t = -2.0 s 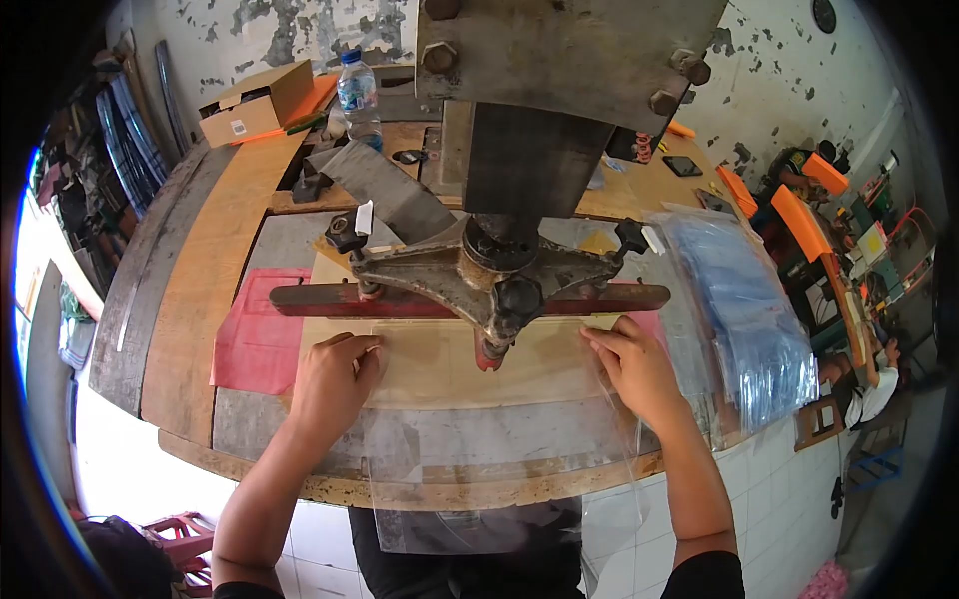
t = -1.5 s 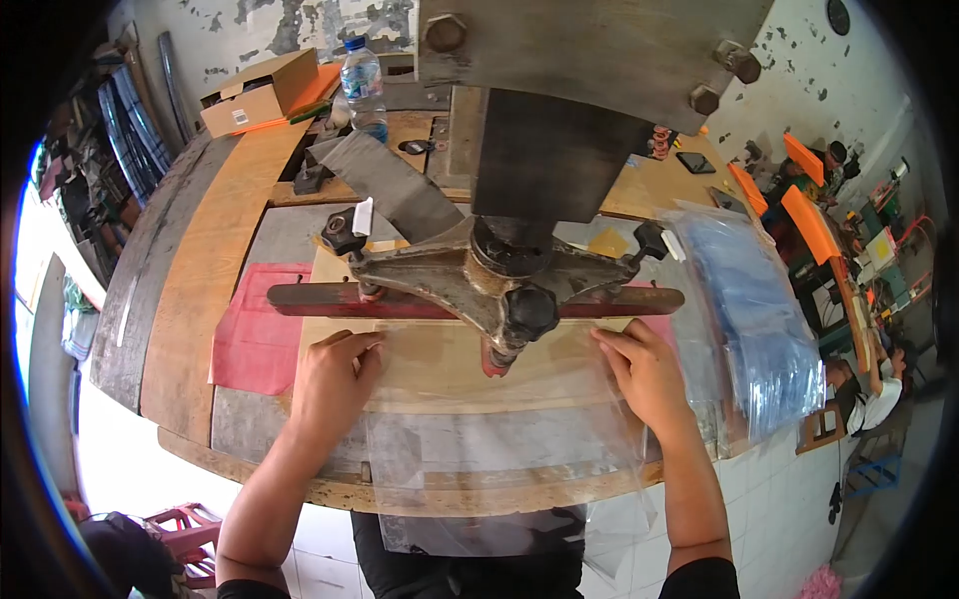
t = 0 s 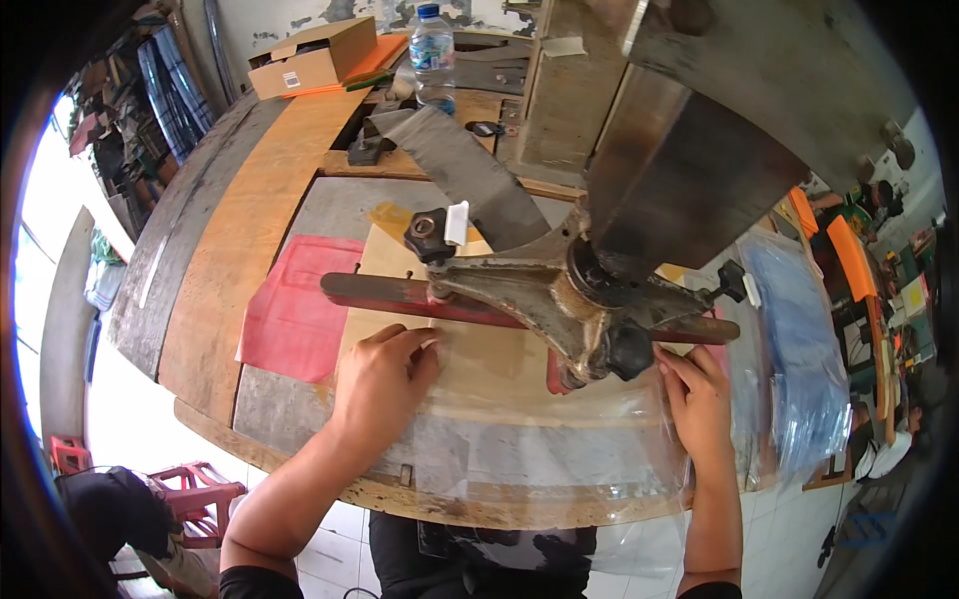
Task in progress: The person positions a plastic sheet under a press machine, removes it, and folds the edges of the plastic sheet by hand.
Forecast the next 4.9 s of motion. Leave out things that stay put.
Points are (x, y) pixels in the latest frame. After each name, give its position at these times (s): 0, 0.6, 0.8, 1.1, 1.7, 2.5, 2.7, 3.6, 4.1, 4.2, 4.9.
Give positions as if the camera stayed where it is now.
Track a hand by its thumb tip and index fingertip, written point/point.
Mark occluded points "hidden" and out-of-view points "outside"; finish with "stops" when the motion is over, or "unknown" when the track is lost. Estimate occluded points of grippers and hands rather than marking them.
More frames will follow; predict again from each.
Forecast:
clear plastic sheet: (539, 446) (558, 457) (564, 453) (564, 454) (553, 457) (541, 457) (539, 457) (542, 457) (550, 457) stops
left hand: (434, 352)/(433, 335) (440, 353)/(436, 334) (437, 354)/(435, 337) (430, 360)/(433, 342) (433, 374)/(446, 354) (427, 381)/(439, 352) (427, 381)/(439, 352) (428, 378)/(440, 357) (427, 398)/(436, 378) (423, 426)/(432, 397) (416, 460)/(417, 422)
right hand: (666, 369)/(663, 350) (669, 371)/(667, 355) (669, 372)/(666, 356) (670, 374)/(666, 359) (665, 379)/(658, 361) (664, 375)/(653, 357) (664, 378)/(654, 359) (667, 379)/(657, 362) (676, 399)/(668, 383) (679, 422)/(670, 405) (700, 446)/(705, 431)

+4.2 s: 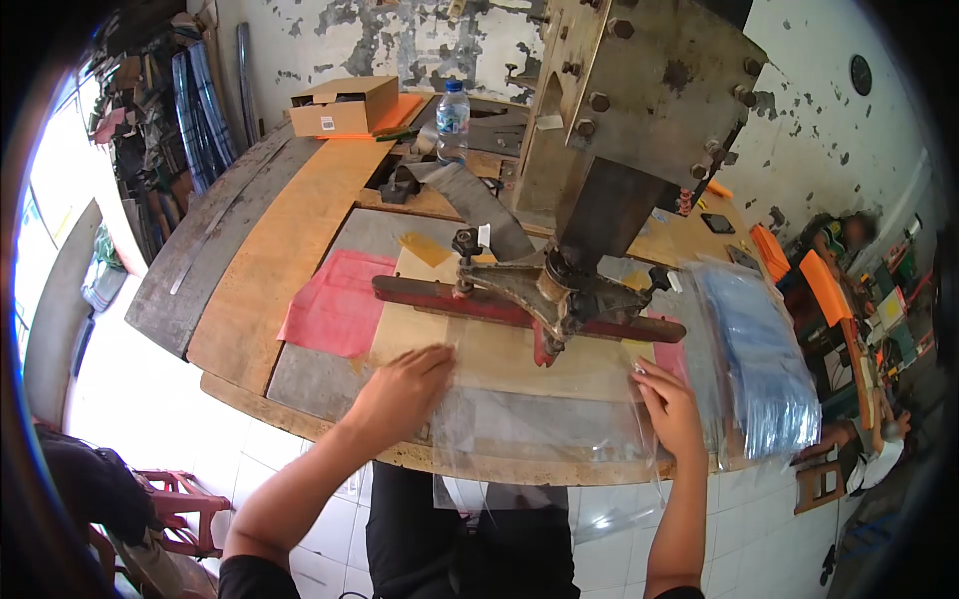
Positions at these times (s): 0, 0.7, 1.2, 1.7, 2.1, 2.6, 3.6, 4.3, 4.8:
left hand: (443, 384)/(452, 363) (437, 411)/(441, 378) (437, 409)/(441, 379) (431, 407)/(433, 390) (424, 406)/(428, 395) stops
right hand: (642, 391)/(634, 380) (664, 412)/(666, 401) (673, 412)/(674, 403) (679, 413)/(677, 410) stops

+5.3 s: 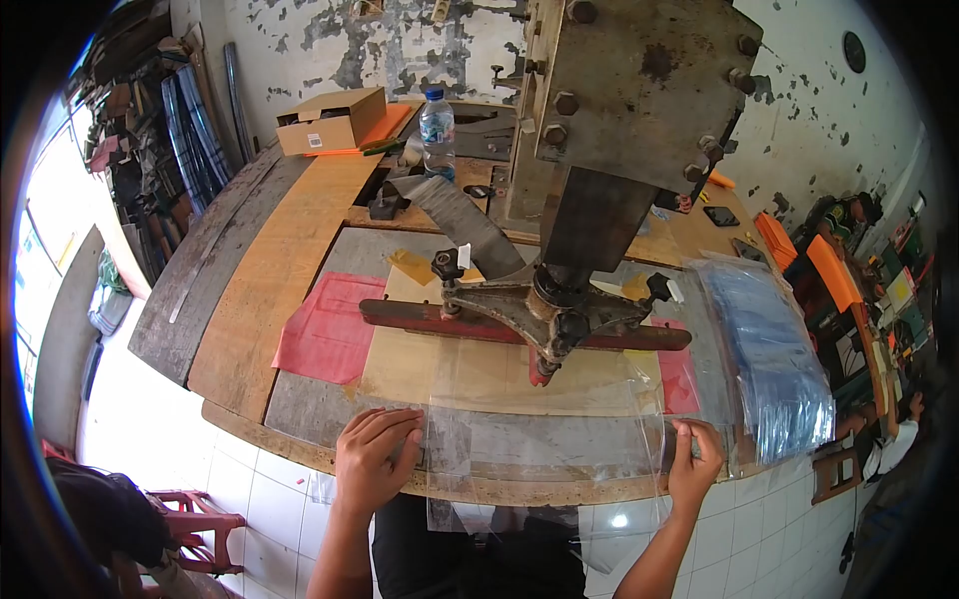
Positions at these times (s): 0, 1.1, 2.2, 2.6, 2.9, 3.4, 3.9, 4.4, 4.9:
clear plastic sheet: (542, 437) (537, 445) (540, 441) (543, 444) (540, 473) (559, 504) (560, 533) (549, 551) (523, 547)
left hand: (414, 433)/(418, 422) (422, 439)/(418, 418) (435, 375)/(426, 368) (438, 376)/(425, 375) (418, 409)/(409, 409) (371, 451)/(371, 437) (350, 480)/(352, 450) (413, 494)/(386, 472) (473, 511)/(453, 491)
right hand: (686, 425)/(681, 425) (664, 416)/(668, 403) (643, 371)/(648, 373) (656, 374)/(661, 375) (661, 414)/(664, 411) (753, 441)/(751, 437) (775, 463)/(771, 454) (693, 494)/(723, 467) (563, 529)/(563, 519)

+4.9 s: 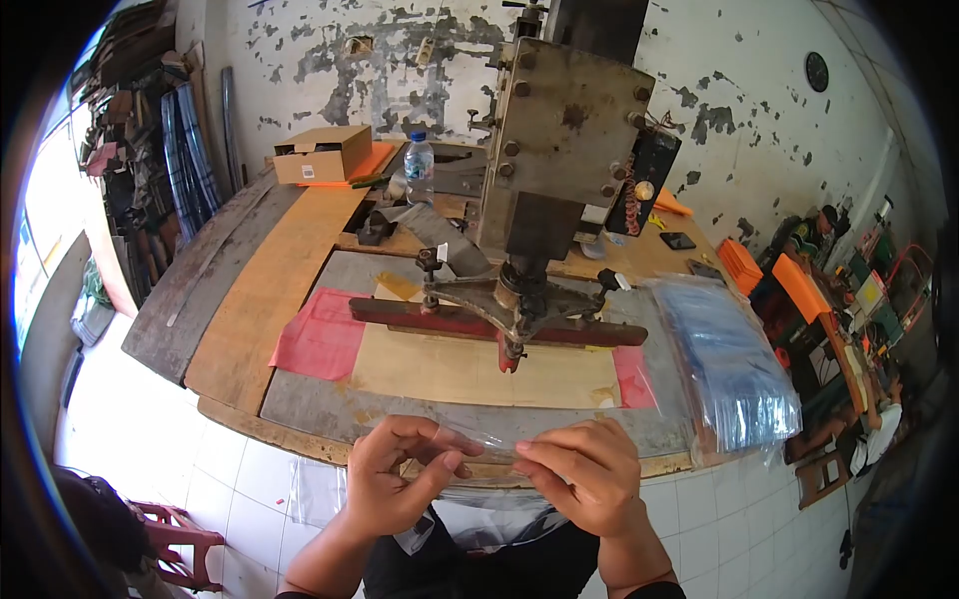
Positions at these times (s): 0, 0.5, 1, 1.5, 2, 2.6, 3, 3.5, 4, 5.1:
clear plastic sheet: (494, 482) (500, 478) (515, 473) (521, 470) (511, 477) (512, 474) (510, 477) (500, 483) (520, 482) (507, 471)
left hand: (451, 453)/(434, 433) (453, 446)/(440, 424) (435, 430)/(423, 409) (414, 417)/(401, 396) (404, 417)/(393, 394) (404, 423)/(397, 398) (425, 439)/(420, 413) (430, 441)/(425, 415) (444, 436)/(435, 411) (457, 446)/(447, 429)
right hand: (528, 469)/(524, 447) (541, 451)/(542, 436) (801, 456)/(809, 409) (647, 443)/(660, 416) (590, 449)/(598, 446) (600, 458)/(615, 446) (550, 454)/(565, 428) (554, 438)/(557, 428) (622, 401)/(619, 398) (556, 445)/(558, 438)

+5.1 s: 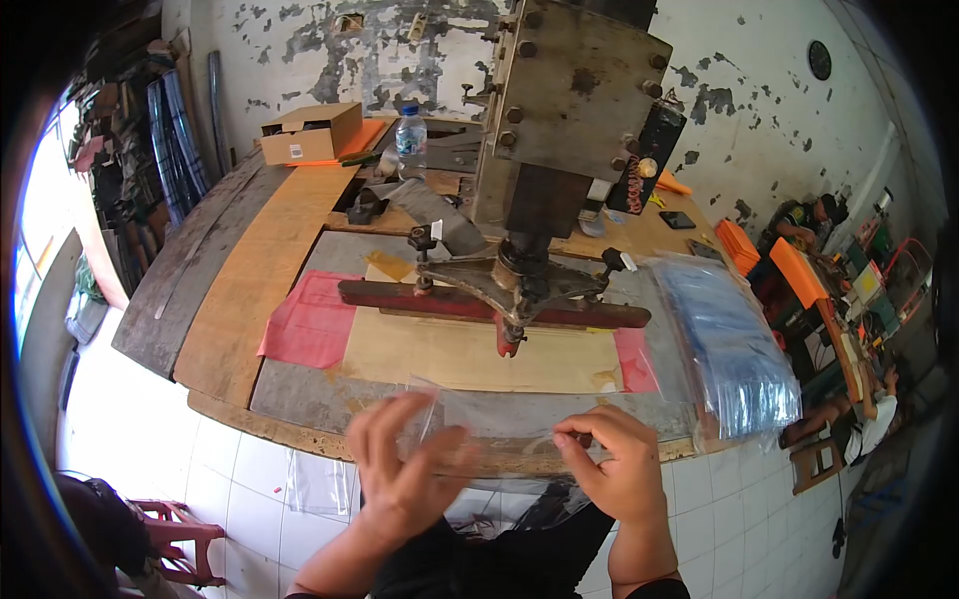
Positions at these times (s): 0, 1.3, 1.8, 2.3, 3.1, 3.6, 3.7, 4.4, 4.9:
clear plastic sheet: (509, 467) (494, 468) (486, 469) (501, 447) (516, 441) (512, 445) (512, 445) (515, 427) (493, 434)
left hand: (456, 441)/(445, 424) (271, 372)/(260, 365) (382, 455)/(378, 391) (380, 402)/(379, 398) (382, 402)/(383, 393) (391, 410)/(379, 407) (393, 411)/(381, 407) (396, 383)/(400, 369) (400, 388)/(403, 358)
right hand: (561, 438)/(564, 431) (572, 446)/(569, 430) (560, 443)/(555, 427) (619, 428)/(623, 399) (668, 415)/(659, 417) (667, 416)/(663, 412) (667, 417)/(663, 412) (639, 380)/(634, 380) (601, 385)/(598, 380)

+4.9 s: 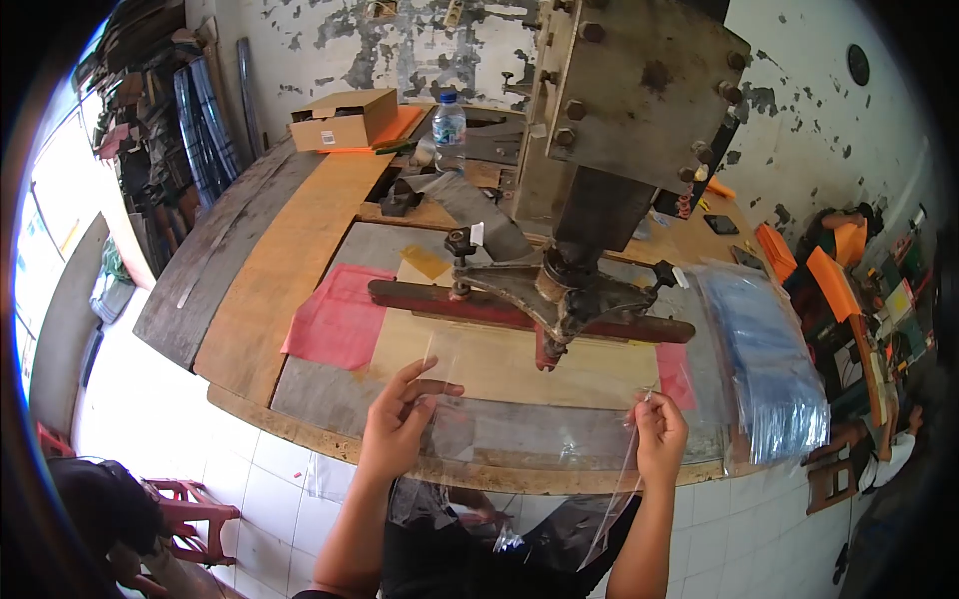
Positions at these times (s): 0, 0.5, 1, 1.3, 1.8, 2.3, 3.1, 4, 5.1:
clear plastic sheet: (524, 452) (515, 462) (530, 468) (534, 472) (536, 474) (521, 477) (531, 473) (517, 476) (518, 476)
left hand: (430, 400)/(434, 368) (413, 407)/(400, 413) (432, 414)/(430, 409) (436, 412)/(436, 407) (439, 421)/(431, 427) (429, 418)/(417, 390) (437, 424)/(428, 396) (426, 417)/(422, 395) (423, 417)/(433, 394)
right hand: (640, 405)/(637, 398) (634, 440)/(624, 409) (653, 429)/(635, 427) (649, 417)/(637, 413) (650, 419)/(641, 416) (641, 419)/(636, 402) (638, 421)/(635, 419) (629, 414)/(624, 406) (621, 416)/(623, 408)

